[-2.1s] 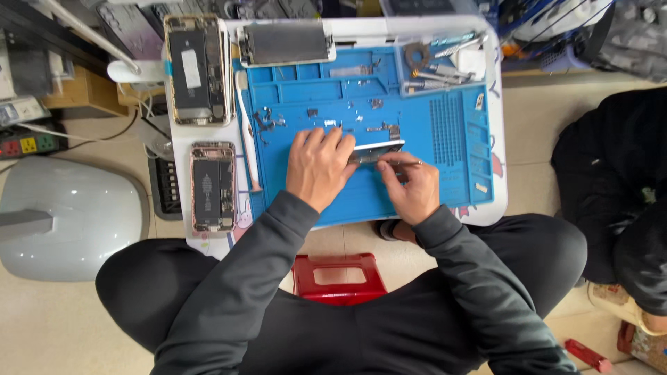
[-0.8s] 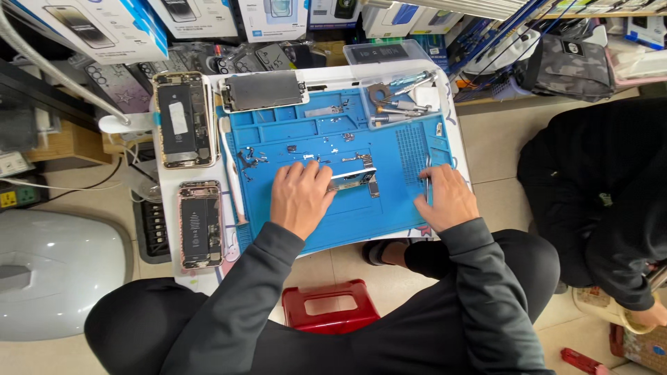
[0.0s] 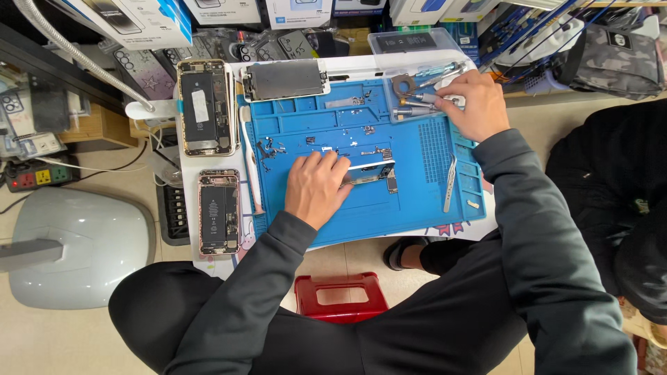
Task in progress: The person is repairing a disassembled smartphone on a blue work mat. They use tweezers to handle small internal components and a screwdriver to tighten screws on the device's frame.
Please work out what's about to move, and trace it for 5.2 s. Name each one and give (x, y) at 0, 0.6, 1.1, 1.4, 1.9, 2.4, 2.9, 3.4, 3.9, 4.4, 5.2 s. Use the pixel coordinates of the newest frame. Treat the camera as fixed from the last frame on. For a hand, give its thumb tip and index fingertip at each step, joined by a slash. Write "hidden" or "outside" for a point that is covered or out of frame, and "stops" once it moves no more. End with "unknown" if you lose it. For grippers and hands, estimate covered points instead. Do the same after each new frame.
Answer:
gray precision screwdriver: (427, 99) (432, 134) (371, 173) (371, 173) (369, 172) (369, 172) (368, 173) (367, 173) (355, 174) stops
right hand: (441, 101)/(441, 92) (440, 122)/(438, 123) (370, 166)/(375, 167) (370, 167)/(374, 167) (368, 165)/(373, 165) (369, 166)/(373, 166) (367, 172)/(371, 165) (361, 170)/(368, 168) (355, 163)/(361, 163) (356, 161)/(353, 160) (356, 162)/(352, 158)

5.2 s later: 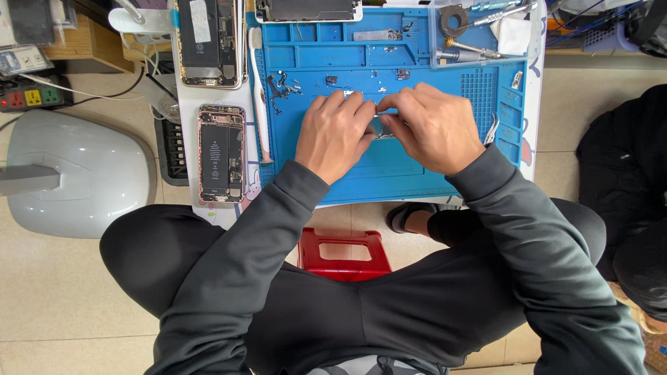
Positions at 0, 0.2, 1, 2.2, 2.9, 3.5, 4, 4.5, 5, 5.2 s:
gray precision screwdriver: (386, 127) (385, 128) (382, 127) (402, 123) (389, 147) stops
right hand: (387, 112)/(384, 107) (387, 111)/(381, 105) (388, 111)/(378, 103) (385, 123)/(390, 110) (386, 144)/(384, 141) stops

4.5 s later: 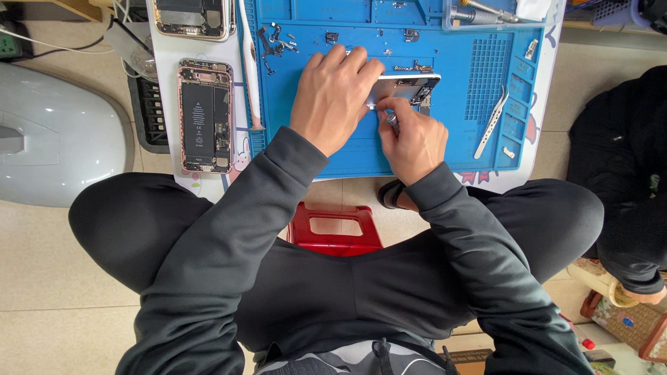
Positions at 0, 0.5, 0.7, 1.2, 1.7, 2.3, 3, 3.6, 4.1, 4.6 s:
gray precision screwdriver: (391, 118) (388, 117) (387, 117) (391, 117) (387, 119) (398, 125) (532, 1) (502, 0) stops
right hand: (387, 113)/(384, 109) (387, 113)/(384, 109) (387, 115)/(384, 108) (387, 114)/(387, 109) (394, 118)/(385, 114) (393, 123)/(387, 111) outside (533, 14)/(521, 8) (502, 119)/(496, 109) (493, 128)/(487, 125)

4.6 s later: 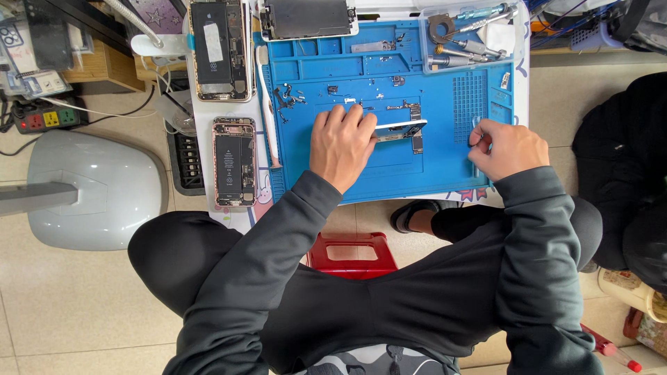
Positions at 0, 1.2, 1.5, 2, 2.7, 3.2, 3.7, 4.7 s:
curved metal tweezers: (476, 144) (498, 82) (436, 61) (405, 54) (403, 53) (404, 49) (404, 52) (492, 111)
right hand: (482, 150)/(477, 147) (472, 85)/(475, 82) (411, 63)/(411, 59) (386, 62)/(385, 54) (384, 61)/(384, 55) (386, 58)/(385, 54) (386, 60)/(386, 56) (465, 110)/(468, 104)

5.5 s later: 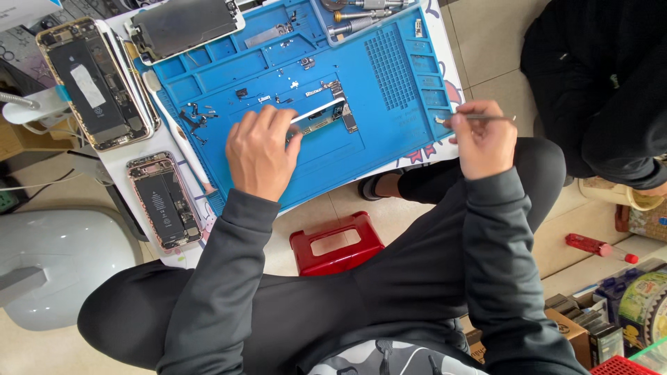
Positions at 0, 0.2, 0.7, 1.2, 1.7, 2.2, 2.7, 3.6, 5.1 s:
curved metal tweezers: (479, 118) (461, 141) (459, 139) (462, 140) (460, 139) (457, 138) (399, 83) (347, 90) (349, 97)
white-edged phone screen assembly: (311, 115) (311, 116) (311, 119) (311, 118) (312, 119) (312, 119) (308, 123) (311, 143) (311, 143)
left hand: (297, 137)/(294, 120) (296, 138)/(294, 121) (296, 139)/(295, 125) (297, 138)/(295, 124) (297, 139)/(294, 124) (297, 140)/(295, 124) (304, 139)/(295, 124) (298, 123)/(300, 114) (296, 121)/(301, 118)
right hand: (457, 115)/(459, 111) (448, 140)/(446, 134) (445, 138)/(442, 133) (447, 138)/(445, 133) (446, 137)/(444, 133) (442, 137)/(441, 131) (382, 88)/(378, 84) (326, 103)/(322, 100) (324, 111)/(322, 108)

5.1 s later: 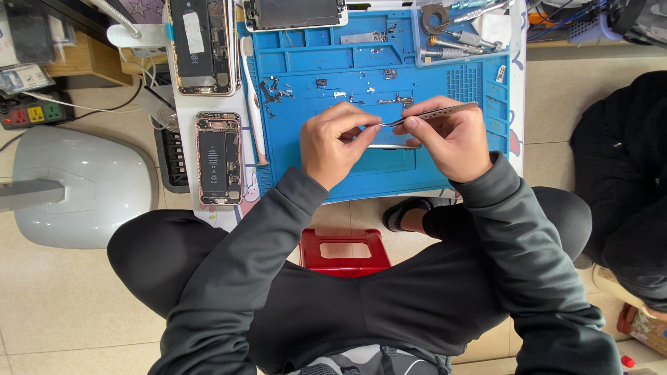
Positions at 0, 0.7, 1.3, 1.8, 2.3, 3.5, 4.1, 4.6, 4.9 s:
curved metal tweezers: (432, 115) (434, 113) (459, 120) (416, 140) (407, 143) stops
white-edged phone screen assembly: (382, 146) (382, 146) (378, 131) (376, 121) stops
left hand: (374, 121)/(382, 120) (374, 125)/(382, 119) (380, 124)/(368, 111) (359, 131)/(366, 113) stops
right hand: (405, 120)/(402, 117) (406, 120)/(402, 117) (435, 121)/(432, 117) (396, 141)/(394, 136) (389, 140)/(385, 135) stops

